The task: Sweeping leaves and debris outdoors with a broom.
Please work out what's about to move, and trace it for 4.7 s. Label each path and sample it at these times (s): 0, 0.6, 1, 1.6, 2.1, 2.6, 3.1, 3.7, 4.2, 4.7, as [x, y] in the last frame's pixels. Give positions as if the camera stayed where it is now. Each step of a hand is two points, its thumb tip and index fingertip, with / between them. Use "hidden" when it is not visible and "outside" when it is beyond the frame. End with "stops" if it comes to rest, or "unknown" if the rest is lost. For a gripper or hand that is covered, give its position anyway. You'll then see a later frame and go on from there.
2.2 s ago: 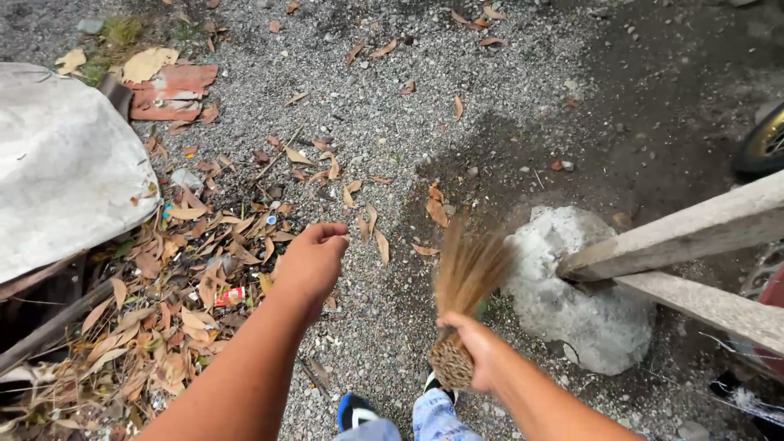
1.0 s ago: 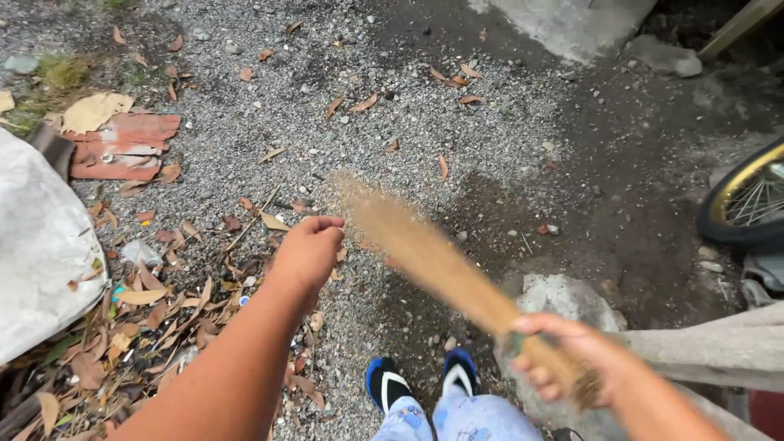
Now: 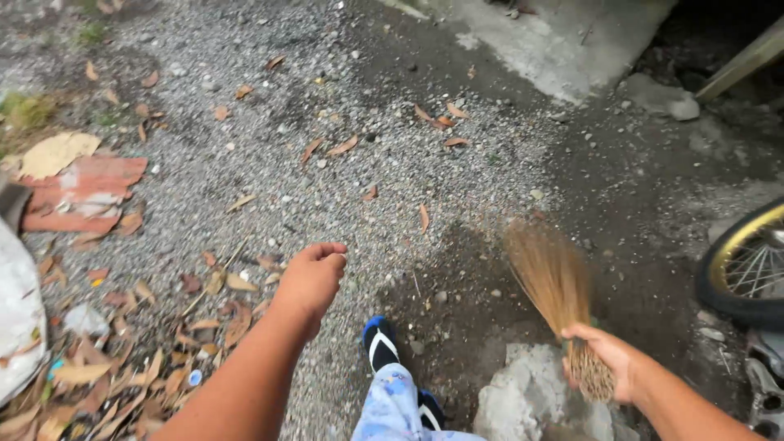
stick broom: [564, 306] [549, 268] [372, 232] [503, 216] [524, 163] [370, 185] [519, 83] [470, 48] [414, 106] [492, 69]
left hand: [342, 259]/[347, 253] [380, 161]/[385, 160] [371, 146]/[375, 147] [401, 132]/[402, 132] [399, 109]/[401, 110] [355, 69]/[358, 74] [352, 48]/[353, 53] [382, 23]/[382, 29] [376, 34]/[375, 38] [363, 42]/[362, 47]
right hand: [563, 329]/[565, 351] [564, 294]/[555, 318] [403, 271]/[395, 252] [489, 225]/[495, 236] [561, 178]/[552, 198] [379, 208]/[383, 217] [527, 88]/[526, 104] [506, 44]/[505, 65] [438, 105]/[441, 119] [495, 75]/[506, 84]

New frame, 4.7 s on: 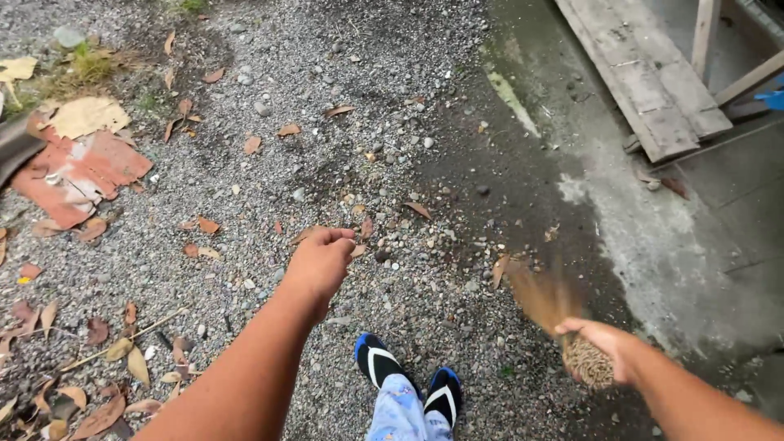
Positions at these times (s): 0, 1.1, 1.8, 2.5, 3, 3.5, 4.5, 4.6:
stick broom: [557, 316] [313, 283] [376, 250] [383, 252] [512, 252] [552, 209] [644, 171] [663, 175]
left hand: [349, 243]/[354, 239] [281, 205]/[288, 199] [290, 196]/[296, 191] [383, 169]/[387, 166] [382, 146]/[389, 146] [451, 114]/[455, 115] [561, 76]/[559, 81] [568, 69]/[567, 72]
right hand: [556, 330]/[564, 355] [356, 314]/[355, 341] [418, 273]/[411, 300] [437, 278]/[437, 298] [514, 258]/[505, 273] [568, 242]/[546, 262] [663, 189]/[668, 212] [713, 193]/[702, 218]

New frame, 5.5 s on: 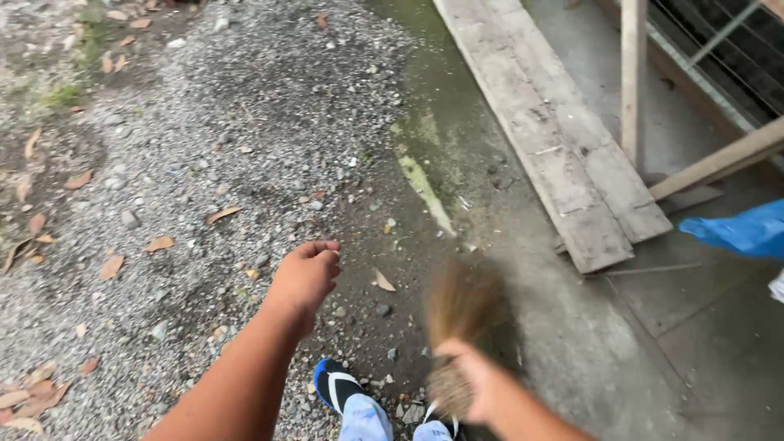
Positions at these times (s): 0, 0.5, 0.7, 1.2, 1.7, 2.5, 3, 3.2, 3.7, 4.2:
stick broom: [461, 328] [472, 243] [494, 259] [372, 235] [466, 161] [533, 130] [337, 235] [362, 179] [186, 317] [204, 366]
left hand: [335, 256]/[342, 249] [286, 250]/[295, 243] [289, 254]/[296, 245] [253, 223]/[259, 216] [285, 205]/[290, 200] [334, 164]/[338, 163] [262, 262]/[263, 255] [221, 295]/[226, 286] [139, 364]/[144, 351] [105, 392]/[111, 380]
right hand: [437, 348]/[439, 369] [506, 263]/[503, 287] [489, 261]/[490, 275] [410, 242]/[411, 267] [495, 169]/[498, 185] [557, 131]/[560, 147] [376, 228]/[381, 253] [384, 180]/[391, 197] [224, 300]/[239, 315] [204, 379]/[221, 391]

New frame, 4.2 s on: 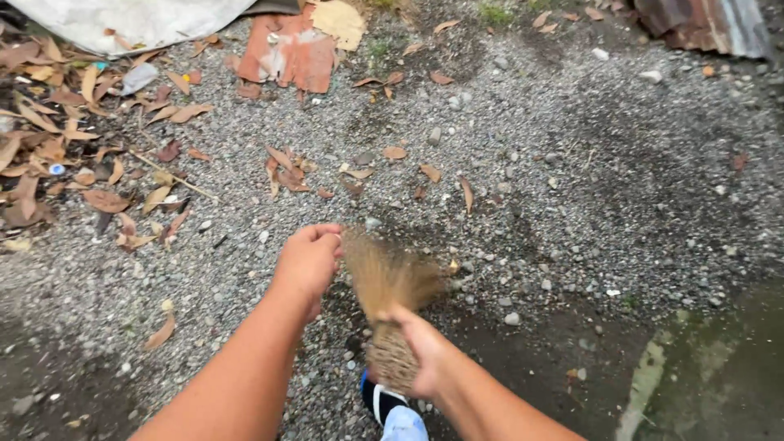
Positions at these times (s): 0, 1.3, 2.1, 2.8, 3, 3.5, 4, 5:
stick broom: [391, 304] [366, 248] [419, 169] [513, 136] [455, 104] [498, 68] outside [453, 18]
left hand: [337, 238]/[343, 232] [284, 187]/[288, 177] [349, 144]/[351, 139] [409, 74]/[411, 71] [408, 54]/[410, 52] [381, 40]/[384, 42] [349, 16]/[351, 19] [326, 18]/[326, 22]
right hand: [381, 312]/[378, 335] [377, 250]/[368, 267] [429, 171]/[426, 186] [500, 142]/[501, 157] [474, 107]/[470, 126] [496, 71]/[496, 82] outside/[480, 18] [455, 32]/[462, 41]

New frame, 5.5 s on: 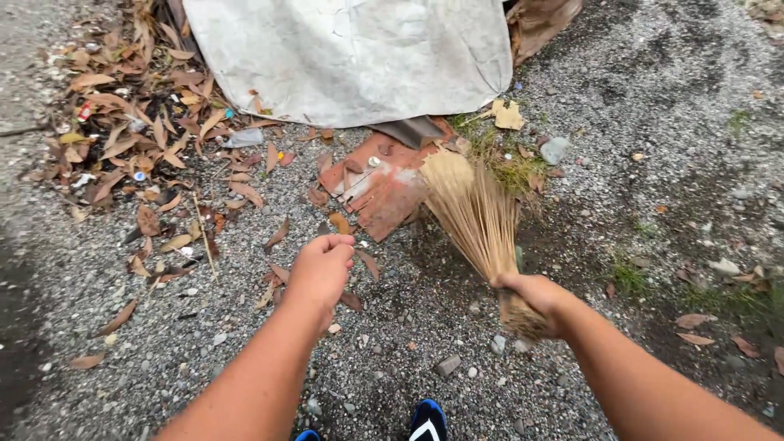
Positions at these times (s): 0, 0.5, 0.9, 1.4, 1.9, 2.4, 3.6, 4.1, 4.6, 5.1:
stick broom: [488, 243] [460, 281] [265, 268] [236, 227] [262, 281] [280, 259] [265, 172] [292, 145] [205, 155] [161, 170]
left hand: [349, 245]/[355, 243] [282, 262]/[289, 252] [184, 286]/[196, 276] [135, 297]/[149, 283] [120, 294]/[134, 282] [110, 293]/[121, 280] [144, 228]/[154, 219] [119, 228]/[130, 222] [78, 223]/[94, 217] [51, 229]/[65, 223]
right hand: [494, 286]/[497, 297] [478, 313]/[473, 332] [298, 266]/[286, 282] [259, 225]/[257, 239] [270, 246]/[249, 243] [293, 237]/[272, 244] [291, 166]/[272, 182] [304, 120]/[289, 129] [217, 122]/[187, 130] [178, 140]/[142, 140]

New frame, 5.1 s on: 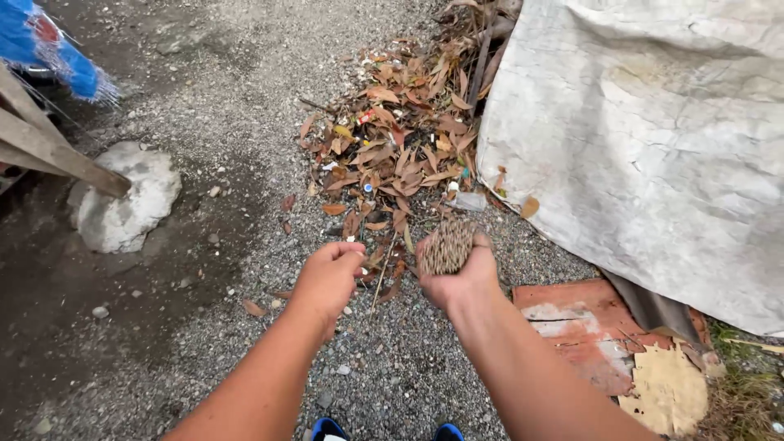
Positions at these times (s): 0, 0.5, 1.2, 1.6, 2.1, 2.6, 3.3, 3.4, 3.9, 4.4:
stick broom: [446, 247] [405, 221] [427, 213] [424, 292] [447, 326] [433, 289] [331, 299] [243, 353] [349, 244] [219, 323]
left hand: [359, 255]/[364, 251] [342, 256]/[349, 250] [307, 262]/[314, 256] [312, 257]/[320, 252] [319, 260]/[326, 253] [308, 266]/[315, 260] [209, 294]/[220, 288] [194, 298]/[205, 288] [151, 308]/[166, 300] [165, 256]/[177, 249]
right hand: [472, 231]/[451, 221] [402, 260]/[392, 274] [446, 220]/[447, 230] [450, 278]/[445, 292] [475, 327]/[475, 348] [448, 318]/[452, 333] [332, 340]/[341, 353] [258, 385]/[263, 402] [372, 237]/[362, 246] [240, 306]/[235, 315]

